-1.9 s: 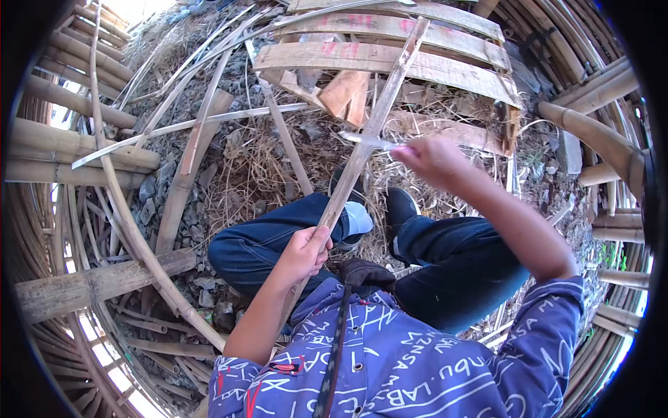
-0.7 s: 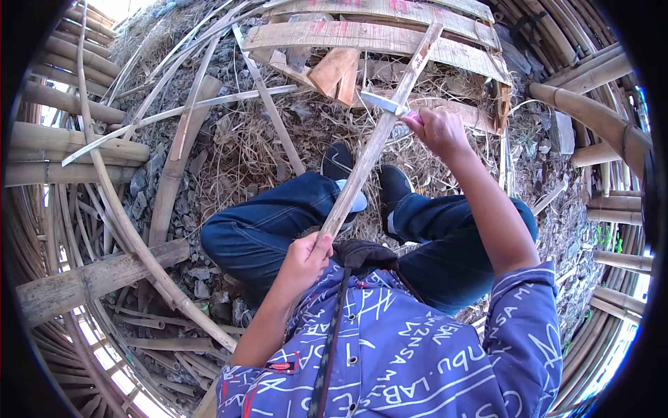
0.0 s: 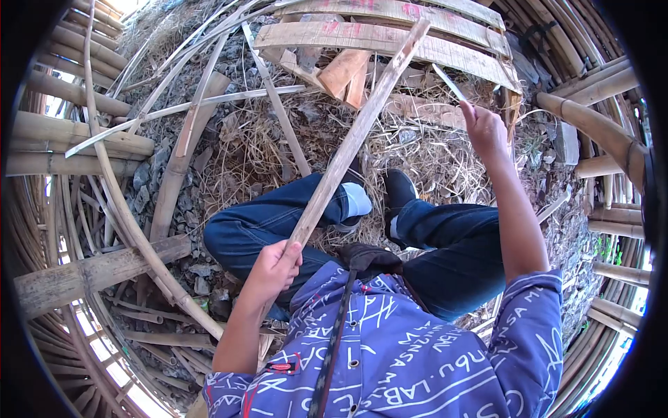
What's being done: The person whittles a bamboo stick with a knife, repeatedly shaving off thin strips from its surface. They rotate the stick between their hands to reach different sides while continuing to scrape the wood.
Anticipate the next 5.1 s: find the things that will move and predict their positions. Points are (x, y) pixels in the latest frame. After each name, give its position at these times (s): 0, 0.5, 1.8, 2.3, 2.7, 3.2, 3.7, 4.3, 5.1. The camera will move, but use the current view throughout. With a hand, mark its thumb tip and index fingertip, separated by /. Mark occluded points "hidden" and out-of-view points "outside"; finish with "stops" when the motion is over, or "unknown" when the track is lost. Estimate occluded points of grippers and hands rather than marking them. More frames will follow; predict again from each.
flat bamboo stick: (340, 165) (376, 157) (375, 178) (346, 177) (351, 169) (348, 178) (346, 181) (304, 183) (342, 176)
knife with pink handle: (459, 95) (371, 156) (379, 165) (445, 120) (362, 173) (354, 180) (356, 173) (440, 107) (342, 184)
left hand: (298, 241)/(297, 260) (353, 201)/(354, 215) (359, 207)/(356, 220) (329, 218)/(330, 231) (339, 207)/(339, 223) (338, 208)/(338, 223) (335, 209)/(335, 224) (293, 219)/(296, 237) (327, 222)/(327, 239)
right hand: (463, 98)/(472, 118) (380, 164)/(391, 180) (378, 174)/(408, 175) (450, 122)/(461, 144) (365, 181)/(387, 189) (352, 188)/(379, 184) (356, 179)/(383, 176) (439, 112)/(444, 137) (348, 187)/(370, 192)

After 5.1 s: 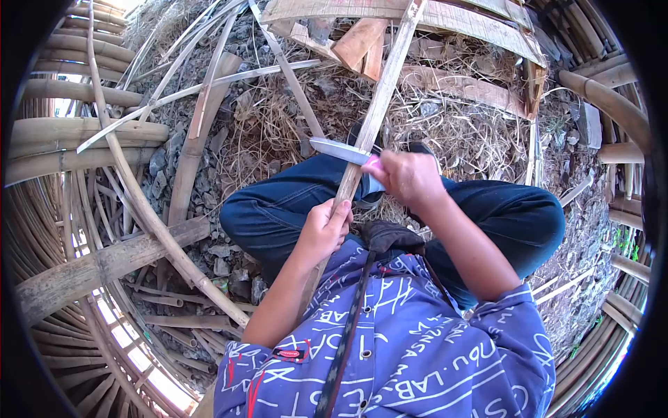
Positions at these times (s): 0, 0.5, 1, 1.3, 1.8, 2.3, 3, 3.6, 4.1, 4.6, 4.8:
flat bamboo stick: (362, 149) (361, 149) (363, 159) (347, 157) (359, 156) (363, 155) (377, 151) (388, 147) (386, 156) (379, 147) (379, 136)
knife with pink handle: (362, 158) (352, 168) (440, 96) (370, 148) (392, 127) (396, 110) (373, 156) (377, 167) (434, 100) (406, 120) (436, 92)
left hand: (347, 199)/(347, 217) (342, 206)/(344, 223) (337, 226)/(337, 245) (326, 218)/(328, 235) (336, 217)/(340, 230) (339, 221)/(343, 234) (346, 226)/(345, 231) (367, 220)/(357, 239) (358, 237)/(353, 251) (353, 234)/(353, 248) (347, 229)/(353, 245)
right hand: (369, 161)/(392, 166) (357, 179)/(381, 185) (439, 109)/(453, 121) (381, 157)/(395, 164) (389, 141)/(414, 149) (401, 119)/(418, 125) (378, 166)/(401, 171) (380, 174)/(404, 181) (435, 111)/(452, 123) (411, 129)/(429, 135) (439, 96)/(454, 113)

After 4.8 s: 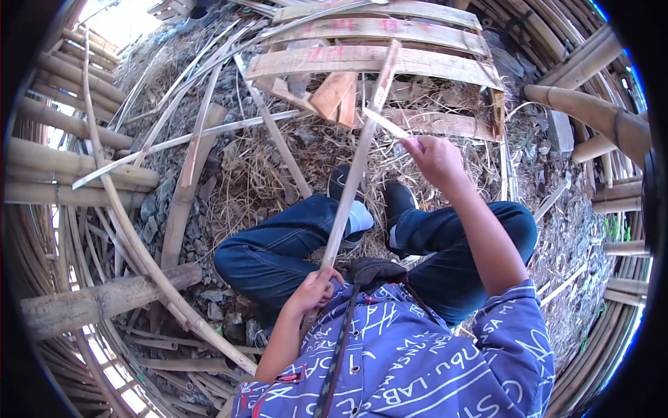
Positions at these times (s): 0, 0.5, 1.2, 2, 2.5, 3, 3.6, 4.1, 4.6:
flat bamboo stick: (354, 180) (356, 165) (344, 214) (346, 217) (336, 218) (336, 210) (341, 214) (343, 204) (346, 210)
knife with pink handle: (401, 135) (386, 155) (331, 239) (348, 219) (421, 134) (340, 223) (404, 134) (350, 195) (424, 108)
left hand: (332, 266)/(339, 280) (346, 206)/(340, 197) (332, 279)/(334, 284) (332, 263)/(329, 282) (315, 274)/(314, 298) (324, 249)/(329, 265) (321, 269)/(325, 283) (331, 261)/(328, 273) (327, 278)/(328, 287)
right hand: (403, 138)/(419, 151) (388, 160)/(392, 175) (337, 244)/(354, 244) (351, 225)/(372, 217) (423, 144)/(432, 150) (342, 232)/(365, 230) (408, 135)/(413, 148) (353, 200)/(376, 201) (423, 110)/(433, 123)

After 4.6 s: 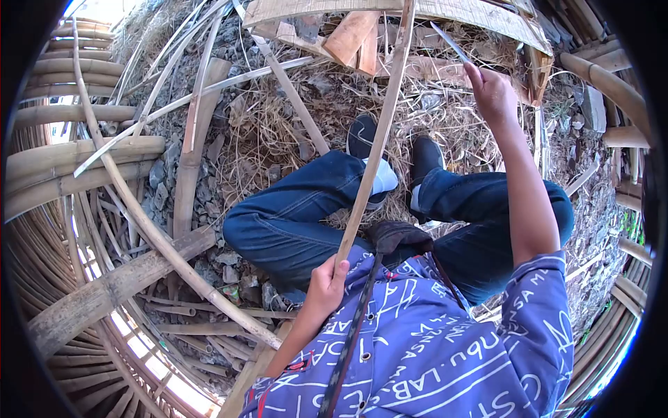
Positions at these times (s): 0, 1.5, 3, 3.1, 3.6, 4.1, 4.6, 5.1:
flat bamboo stick: (369, 175) (365, 176) (356, 158) (357, 159) (359, 164) (358, 171) (324, 169) (355, 170)
knife with pink handle: (464, 60) (376, 159) (401, 127) (370, 164) (356, 199) (415, 104) (363, 198) (365, 200)
left hand: (346, 256)/(347, 264) (345, 249)/(336, 261) (345, 250)/(343, 257) (347, 248)/(344, 254) (347, 251)/(345, 264) (341, 255)/(340, 267) (343, 251)/(327, 255) (349, 249)/(336, 248)
right hand: (464, 63)/(474, 78) (382, 168)/(412, 154) (408, 136)/(428, 150) (379, 174)/(403, 181) (361, 207)/(388, 205) (415, 113)/(436, 124) (366, 207)/(391, 207) (369, 210)/(394, 205)

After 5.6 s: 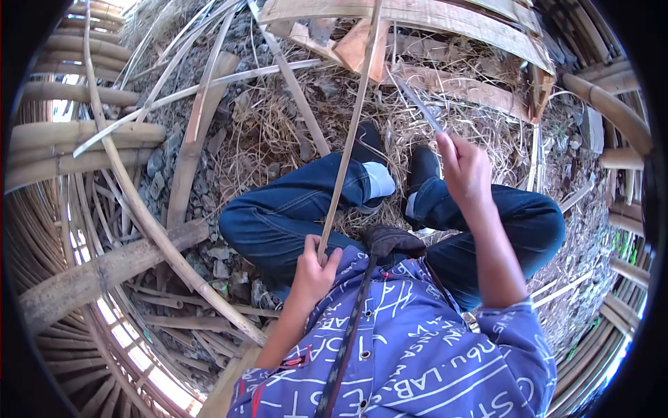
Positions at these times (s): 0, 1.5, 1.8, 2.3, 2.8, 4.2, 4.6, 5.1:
flat bamboo stick: (340, 180) (376, 181) (379, 185) (372, 195) (372, 191) (376, 179) (381, 187) (381, 197)
knife with pink handle: (433, 124) (378, 190) (381, 193) (461, 123) (443, 117) (461, 90) (441, 146) (468, 141)
left hand: (336, 247)/(324, 246) (359, 218)/(355, 219) (363, 220)/(358, 221) (353, 235)/(352, 239) (356, 237)/(352, 233) (349, 240)/(341, 242) (355, 209)/(342, 183) (364, 224)/(342, 188)
right hand: (435, 137)/(447, 154) (381, 200)/(406, 198) (383, 201)/(411, 197) (464, 131)/(473, 145) (442, 129)/(454, 144) (461, 100)/(478, 116) (409, 162)/(426, 183) (421, 148)/(426, 158)

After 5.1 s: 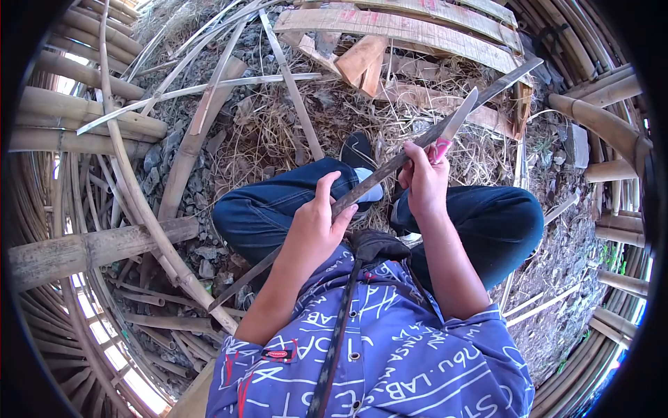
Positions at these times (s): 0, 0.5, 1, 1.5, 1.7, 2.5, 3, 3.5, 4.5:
flat bamboo stick: (371, 182) (374, 191) (369, 177) (370, 178) (367, 177) (367, 186) (356, 194) (358, 190) (355, 199)
knife with pink handle: (448, 135) (497, 121) (477, 136) (400, 186) (390, 173) (384, 162) (468, 104) (368, 169) (363, 193)
left hand: (354, 206)/(336, 173) (308, 267)/(294, 227) (319, 239)/(318, 251) (347, 216)/(355, 228) (344, 218)/(350, 226) (341, 230)/(339, 230) (322, 247)/(324, 245) (327, 241)/(330, 238) (324, 241)/(339, 266)
right hand: (407, 140)/(411, 150) (457, 117)/(459, 127) (450, 152)/(454, 169) (398, 198)/(404, 219) (395, 181)/(403, 197) (387, 171)/(414, 170) (466, 106)/(478, 120) (378, 172)/(402, 178) (369, 194)/(394, 190)

